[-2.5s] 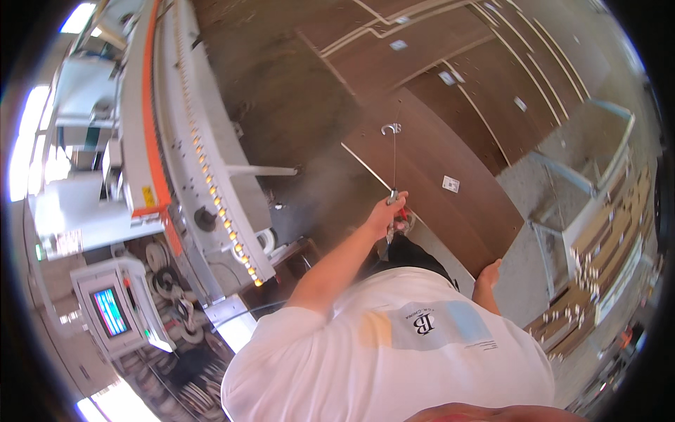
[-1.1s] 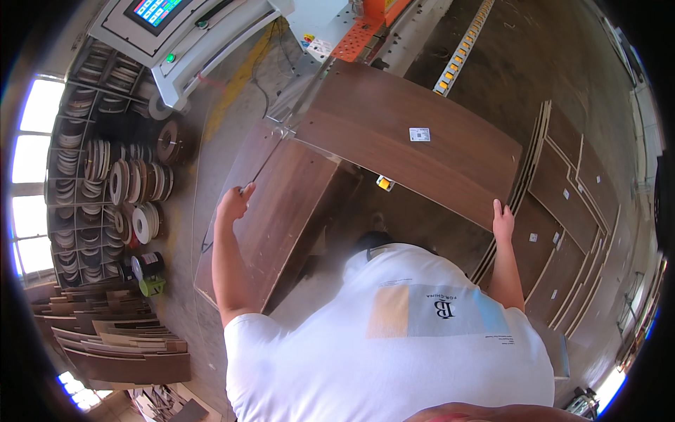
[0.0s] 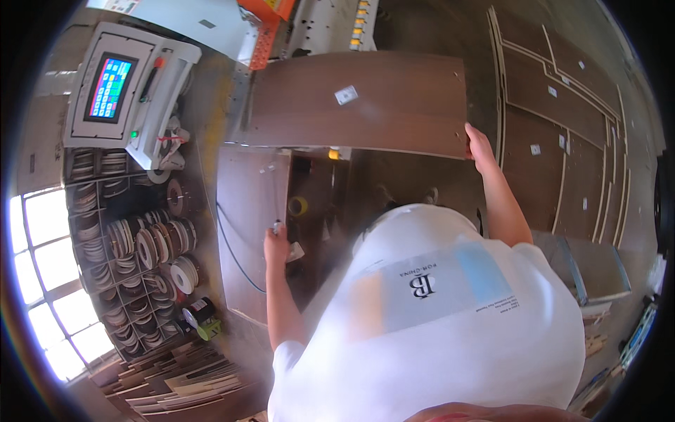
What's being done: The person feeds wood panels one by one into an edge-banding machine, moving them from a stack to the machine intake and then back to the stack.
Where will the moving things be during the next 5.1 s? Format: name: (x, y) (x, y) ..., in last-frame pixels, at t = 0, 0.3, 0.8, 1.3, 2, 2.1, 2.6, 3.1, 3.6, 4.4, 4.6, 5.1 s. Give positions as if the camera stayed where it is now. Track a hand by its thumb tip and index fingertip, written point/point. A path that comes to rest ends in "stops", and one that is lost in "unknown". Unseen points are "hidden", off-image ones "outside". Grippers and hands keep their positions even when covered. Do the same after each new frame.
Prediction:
narrow brown wood panel: (356, 103) (361, 99) (354, 103) (349, 98) (340, 103) (335, 97) (348, 59) (373, 15) outside stops
brown wood panel with drilled holes: (530, 169) (530, 169) (530, 169) (530, 169) (530, 169) (530, 169) (530, 169) (530, 169) (530, 169) (511, 170) (509, 169) (500, 201)
air blow gun with long nozzle: (277, 222) (327, 225) (316, 223) (320, 181) (317, 192) (320, 188) (336, 167) (334, 165) (356, 188) (401, 206) (407, 184) (423, 198)
left hand: (283, 226)/(278, 228) (336, 236)/(326, 236) (324, 228)/(318, 229) (331, 183)/(328, 190) (328, 194)/(327, 199) (331, 190)/(332, 193) (346, 173)/(343, 173) (346, 168)/(335, 174) (355, 196)/(345, 190) (398, 212)/(387, 204) (410, 194)/(396, 190) (423, 207)/(414, 200)
right hand: (468, 124)/(460, 129) (469, 123)/(462, 129) (468, 121)/(465, 125) (469, 118)/(466, 123) (449, 126)/(443, 130) (445, 119)/(440, 125) (447, 90)/(444, 97) (456, 54)/(449, 55) (494, 178)/(486, 176) (491, 221)/(487, 227) (494, 222)/(488, 226) (492, 262)/(486, 263)

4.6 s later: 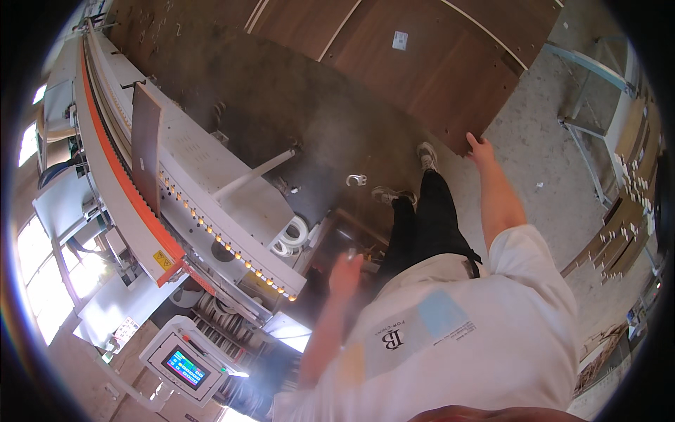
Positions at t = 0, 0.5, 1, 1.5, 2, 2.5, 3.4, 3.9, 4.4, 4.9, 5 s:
brown wood panel with drilled holes: (424, 61) (456, 105) (460, 123) (275, 228) (262, 298) (255, 296) (259, 280) (260, 278) (254, 295) (259, 314) (257, 315)
air blow gun with long nozzle: (352, 250) (377, 237) (357, 231) (303, 277) (299, 306) (286, 302) (369, 321) (342, 348) (365, 295) (334, 336) (332, 333)
left hand: (360, 258)/(353, 260) (383, 247)/(375, 244) (371, 238)/(380, 233) (309, 281)/(315, 262) (303, 306)/(307, 295) (288, 301)/(300, 300) (378, 333)/(374, 326) (341, 345)/(353, 345) (371, 302)/(368, 295) (336, 333)/(345, 334) (333, 328)/(342, 329)
right hand: (469, 133)/(472, 136) (505, 182)/(505, 179) (538, 209)/(523, 191) (460, 196)/(436, 179) (325, 230)/(324, 218) (308, 198)/(321, 204) (300, 193)/(310, 187) (301, 190)/(310, 181) (296, 201)/(308, 193) (310, 231)/(320, 225) (307, 233)/(316, 226)

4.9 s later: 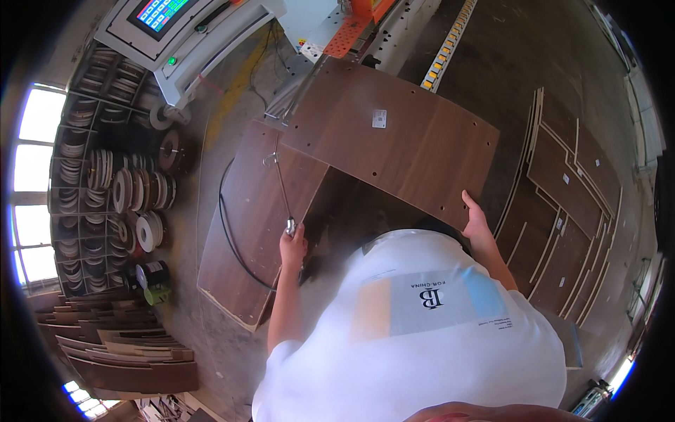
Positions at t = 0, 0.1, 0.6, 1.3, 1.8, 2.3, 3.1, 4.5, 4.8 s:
brown wood panel with drilled holes: (393, 140) (392, 138) (389, 128) (416, 83) (544, 22) stops
wide brown wood panel: (561, 266) (561, 266) (561, 266) (561, 266) (561, 266) (561, 266) (558, 275) (542, 270) (537, 265)
air blow gun with long nozzle: (291, 222) (298, 218) (325, 201) (355, 195) (372, 203) (438, 225) (447, 250) (483, 238) (480, 231)
left hand: (300, 224)/(302, 235) (310, 219)/(311, 230) (338, 205)/(338, 207) (367, 201)/(361, 203) (366, 204)/(363, 202) (388, 212)/(387, 209) (450, 261)/(437, 254) (482, 250)/(474, 254) (482, 237)/(474, 243)
right hand: (465, 190)/(454, 192) (462, 188)/(452, 189) (461, 176)/(453, 182) (481, 118)/(469, 122) (514, 208)/(507, 207) (502, 278)/(498, 275) (522, 293)/(517, 305) (507, 289)/(499, 293) (488, 277)/(477, 283)

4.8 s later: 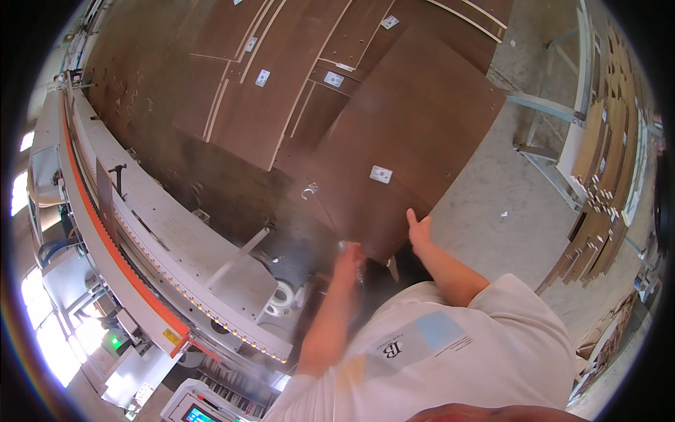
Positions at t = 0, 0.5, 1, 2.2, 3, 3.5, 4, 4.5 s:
wide brown wood panel: (395, 148) (356, 185) (333, 229) (256, 355) (257, 344) stops
air blow gun with long nozzle: (343, 244) (301, 272) (280, 290) (281, 371) (299, 372) (342, 369) (365, 370) (332, 394)
left hand: (349, 244)/(358, 247) (309, 266)/(319, 270) (285, 284)/(299, 285) (283, 370)/(291, 371) (302, 366)/(311, 367) (347, 367)/(352, 367) (370, 373)/(371, 369) (333, 389)/(342, 388)
right hand: (411, 211)/(421, 213) (456, 139)/(463, 132) (471, 122)/(480, 129) (297, 274)/(305, 253) (300, 268)/(308, 267) (288, 261)/(301, 258) (291, 269)/(300, 263) (287, 271)/(297, 264)

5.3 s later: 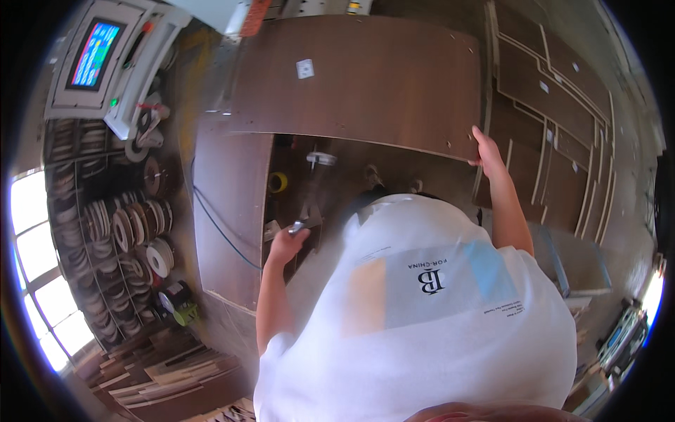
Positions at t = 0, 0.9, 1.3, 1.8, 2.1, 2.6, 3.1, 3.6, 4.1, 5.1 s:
wide brown wood panel: (356, 82) (336, 80) (352, 45) (367, 13) outside outside stops
air blow gun with long nozzle: (296, 226) (279, 140) (303, 106) (322, 87) (228, 81) (141, 119) (157, 87) stops
left hand: (306, 231)/(303, 235) (303, 148)/(310, 150) (319, 131)/(321, 132) (333, 124)/(323, 120) (247, 113)/(238, 109) (156, 122)/(153, 125) (183, 102)/(179, 106) (129, 210)/(51, 225) unknown
right hand: (474, 127)/(467, 137) (452, 126)/(442, 129) (453, 92)/(445, 98) (457, 50)/(450, 59) (482, 54)/(473, 55) (465, 125)/(463, 134) (448, 145)/(448, 152) (449, 166)/(447, 172) (475, 175)/(471, 179) (477, 180)/(470, 185)

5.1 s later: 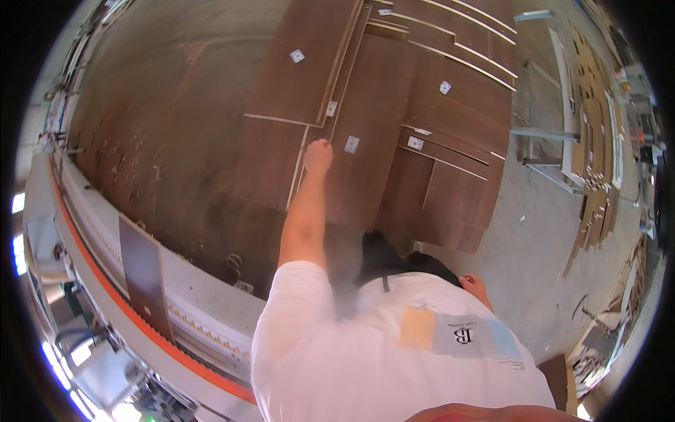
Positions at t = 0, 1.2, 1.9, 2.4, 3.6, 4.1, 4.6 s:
brown wood panel with thick edge: (299, 56) (313, 104) (318, 155) (342, 261) (352, 368) (350, 370) (328, 366)
left hand: (328, 144)/(327, 144) (317, 180)/(313, 189) (328, 238)/(329, 238) (345, 338)/(351, 331) (371, 400)/(363, 410) (374, 394)/(372, 397) (350, 390)/(348, 395)
right hand: (461, 278)/(462, 279) (441, 285)/(442, 286) (447, 232)/(449, 234) (390, 174)/(388, 179) (419, 281)/(414, 278) (422, 306)/(437, 294) (390, 296)/(397, 286)

